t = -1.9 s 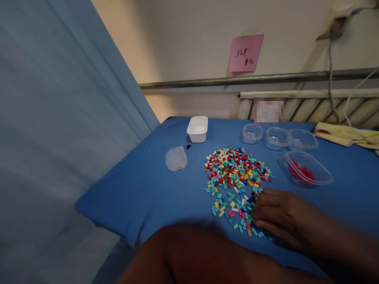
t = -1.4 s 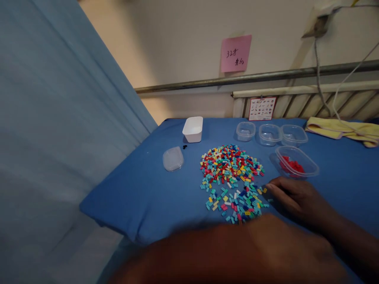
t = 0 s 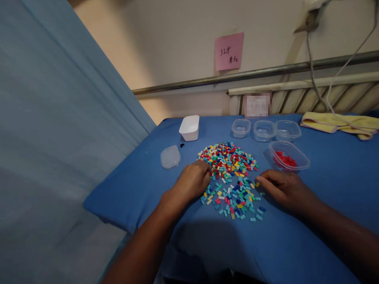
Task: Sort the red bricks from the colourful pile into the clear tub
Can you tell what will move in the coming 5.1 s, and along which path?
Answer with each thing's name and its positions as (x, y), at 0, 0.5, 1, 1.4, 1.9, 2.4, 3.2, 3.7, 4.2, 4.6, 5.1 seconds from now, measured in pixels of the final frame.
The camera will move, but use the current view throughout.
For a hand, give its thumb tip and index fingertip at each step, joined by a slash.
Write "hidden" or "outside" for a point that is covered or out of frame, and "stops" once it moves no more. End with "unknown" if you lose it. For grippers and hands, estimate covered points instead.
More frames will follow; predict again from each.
left hand: (207, 174)/(211, 177) (208, 175)/(211, 181) (209, 179)/(208, 181) (218, 173)/(218, 174) (280, 146)/(282, 142) (212, 172)/(215, 176) (217, 173)/(214, 178) (219, 174)/(219, 179) (222, 175)/(219, 176) (219, 176)/(221, 178) (218, 173)/(219, 178)

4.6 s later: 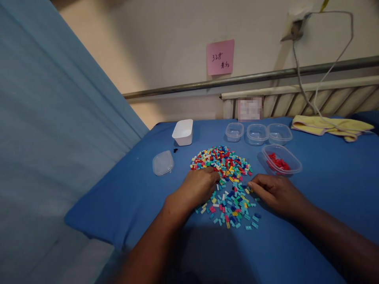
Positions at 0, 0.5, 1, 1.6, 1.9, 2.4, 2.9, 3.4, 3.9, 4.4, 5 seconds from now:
small red brick: hidden hidden hidden (218, 176) (233, 182) (236, 179) (239, 176) hidden hidden hidden hidden
left hand: (214, 183)/(216, 185) (213, 181)/(214, 185) (213, 186)/(215, 191) (218, 181)/(219, 182) (234, 187)/(232, 186) (235, 183)/(233, 183) (239, 179)/(240, 171) (202, 155)/(204, 152) (204, 153)/(205, 149) (188, 148)/(195, 146) (189, 147)/(195, 148)
right hand: (250, 185)/(256, 195) (250, 185)/(256, 195) (249, 186)/(255, 195) (245, 186)/(244, 189) (233, 187)/(231, 184) (236, 185)/(234, 182) (240, 182)/(236, 179) (279, 161)/(277, 156) (278, 169)/(272, 167) (244, 184)/(233, 174) (208, 211)/(207, 183)

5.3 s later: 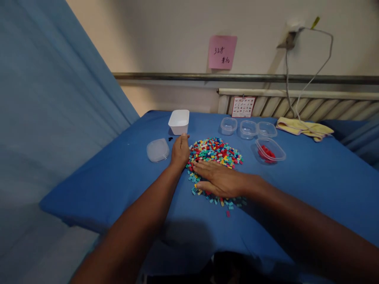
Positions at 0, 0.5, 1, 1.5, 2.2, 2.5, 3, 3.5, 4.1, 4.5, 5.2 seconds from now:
pile of colourful bricks: (214, 163) (212, 169) (212, 169) (217, 168) (217, 172) (217, 175) (216, 160) (217, 167) stops
left hand: (184, 135)/(190, 137) (187, 136)/(193, 138) (186, 136)/(192, 138) (211, 160)/(211, 146) (226, 157)/(228, 145) (232, 160)/(232, 146) (235, 189)/(234, 169) (213, 194)/(212, 174) (202, 204)/(205, 186) (190, 173)/(193, 172) (200, 174)/(206, 174)
right hand: (197, 189)/(192, 170) (227, 209)/(224, 212) (219, 181)/(215, 162) (225, 176)/(225, 158) (231, 186)/(225, 164) (238, 179)/(235, 161) (236, 187)/(230, 166) (237, 190)/(230, 171) (237, 211)/(227, 179) (247, 171)/(249, 183) (247, 166)/(245, 180)

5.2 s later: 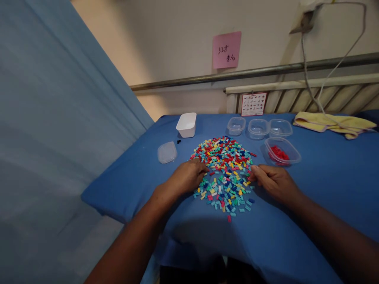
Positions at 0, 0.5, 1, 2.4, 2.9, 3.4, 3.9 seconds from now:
left hand: (204, 174)/(210, 174) (201, 174)/(203, 178) (224, 165)/(220, 165) (212, 169)/(209, 172) (209, 173)/(214, 173) (271, 144)/(276, 142) (252, 150)/(252, 150)

